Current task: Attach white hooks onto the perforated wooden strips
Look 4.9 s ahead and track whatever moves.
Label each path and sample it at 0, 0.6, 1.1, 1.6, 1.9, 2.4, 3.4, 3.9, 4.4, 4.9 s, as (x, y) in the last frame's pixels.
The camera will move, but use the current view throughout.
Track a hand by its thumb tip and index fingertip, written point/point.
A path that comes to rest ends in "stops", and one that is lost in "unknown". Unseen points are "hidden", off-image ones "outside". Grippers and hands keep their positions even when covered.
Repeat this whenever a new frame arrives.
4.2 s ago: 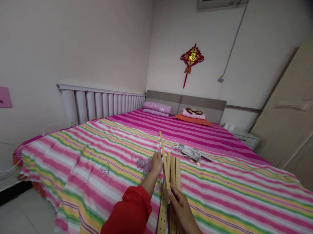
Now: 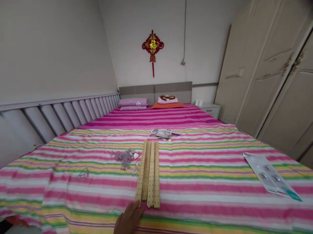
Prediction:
white hook: hidden hidden hidden (134, 167) (135, 167) (136, 167) (156, 199) (158, 195) stops
left hand: (146, 232)/(145, 208) (118, 176)/(141, 194) (127, 172)/(134, 193) (136, 169)/(137, 165) (137, 164)/(138, 164) (139, 167)/(138, 165) (155, 202)/(156, 198) (157, 213)/(156, 215) unknown

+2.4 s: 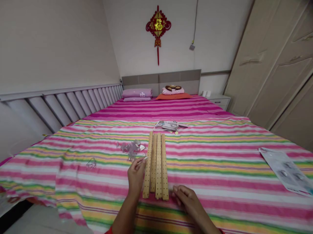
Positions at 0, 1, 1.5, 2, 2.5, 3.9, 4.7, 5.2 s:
perforated wooden strip: (164, 166) (164, 166) (164, 166) (164, 166) (164, 166) (175, 167) stops
white hook: (143, 159) (165, 193) (167, 188) (166, 188) (165, 187) (180, 197) (178, 194) (178, 194)
left hand: (146, 160)/(145, 158) (163, 195)/(165, 191) (166, 205)/(164, 206) unknown
right hand: (173, 186)/(177, 199) (166, 196)/(171, 199) (169, 190)/(173, 195) (167, 190)/(171, 195) (165, 193)/(168, 196) (178, 186)/(180, 195) (186, 183)/(186, 186) (183, 180)/(182, 182)

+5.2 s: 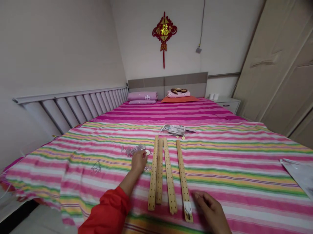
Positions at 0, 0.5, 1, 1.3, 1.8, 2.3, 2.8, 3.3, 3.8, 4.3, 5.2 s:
white hook: (147, 153) (147, 152) (148, 152) (160, 168) (193, 205) (198, 205) (195, 204) (192, 198) (187, 187) (185, 189) (185, 191)
left hand: (146, 156)/(147, 154) (148, 154)/(148, 153) (147, 149)/(148, 151) (159, 165)/(158, 165) (189, 203)/(188, 200) (193, 204)/(191, 193) (192, 201)/(191, 196) (192, 197)/(193, 199) (189, 191)/(188, 188) (180, 188)/(187, 186) (181, 191)/(186, 189)
right hand: (193, 193)/(191, 194) (196, 194)/(193, 197) (196, 197)/(194, 201) (192, 196)/(190, 198) (199, 196)/(193, 199) (201, 205)/(201, 205) (200, 204)/(197, 200) (196, 195)/(196, 192) (189, 185)/(188, 183) (186, 184)/(186, 183) (186, 183)/(186, 185)

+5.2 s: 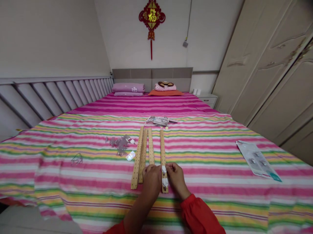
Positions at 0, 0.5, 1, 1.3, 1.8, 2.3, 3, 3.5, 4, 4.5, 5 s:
white hook: (132, 141) (132, 141) (132, 141) (132, 141) (134, 141) (133, 142) (164, 170) (165, 174) (165, 174) (164, 180) (165, 166)
left hand: (160, 171)/(165, 169) (160, 175)/(166, 168) (162, 176)/(166, 169) (141, 154)/(145, 151) (135, 145)/(137, 146) (132, 141)/(132, 140) (161, 167)/(159, 166) (166, 177)/(164, 174) (164, 178)/(161, 172) (167, 182)/(166, 182) (166, 165)/(165, 169)
right hand: (165, 164)/(165, 166) (164, 164)/(166, 165) (164, 165)/(167, 166) (169, 162)/(169, 169) (169, 162)/(169, 169) (170, 162)/(169, 168) (164, 175)/(163, 164) (167, 171)/(166, 169) (166, 173)/(164, 170) (164, 177)/(164, 167) (166, 162)/(167, 165)

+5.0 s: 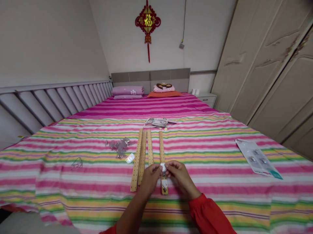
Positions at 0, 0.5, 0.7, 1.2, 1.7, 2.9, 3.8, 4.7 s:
white hook: (163, 168) (163, 160) stops
left hand: (165, 166)/(164, 170) (161, 158)/(162, 159) (161, 158)/(162, 159) (160, 158)/(162, 159) (160, 159)/(164, 161) (125, 145)/(129, 143) (126, 144)/(126, 142) (122, 142)/(121, 141)
right hand: (164, 164)/(165, 166) (164, 156)/(165, 158) (163, 156)/(165, 158) (163, 156)/(166, 159) (164, 156)/(166, 160) (166, 154)/(167, 162) stops

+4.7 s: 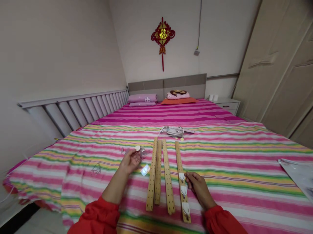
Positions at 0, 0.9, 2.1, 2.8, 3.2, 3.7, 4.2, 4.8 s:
white hook: (137, 148) (179, 171) (186, 168) (189, 165) (183, 162) (180, 159) (184, 161) (182, 164)
left hand: (138, 151)/(137, 150) (178, 166)/(177, 169) (177, 166)/(176, 166) (181, 168)/(181, 169) (184, 162)/(181, 163) (181, 159)/(181, 163) (184, 162)/(185, 164) (183, 162)/(180, 162)
right hand: (186, 171)/(187, 178) (181, 174)/(179, 171) (192, 170)/(191, 167) (190, 165)/(191, 169) (184, 165)/(185, 167) (184, 162)/(184, 160) (185, 160)/(187, 162) (182, 160)/(184, 161)

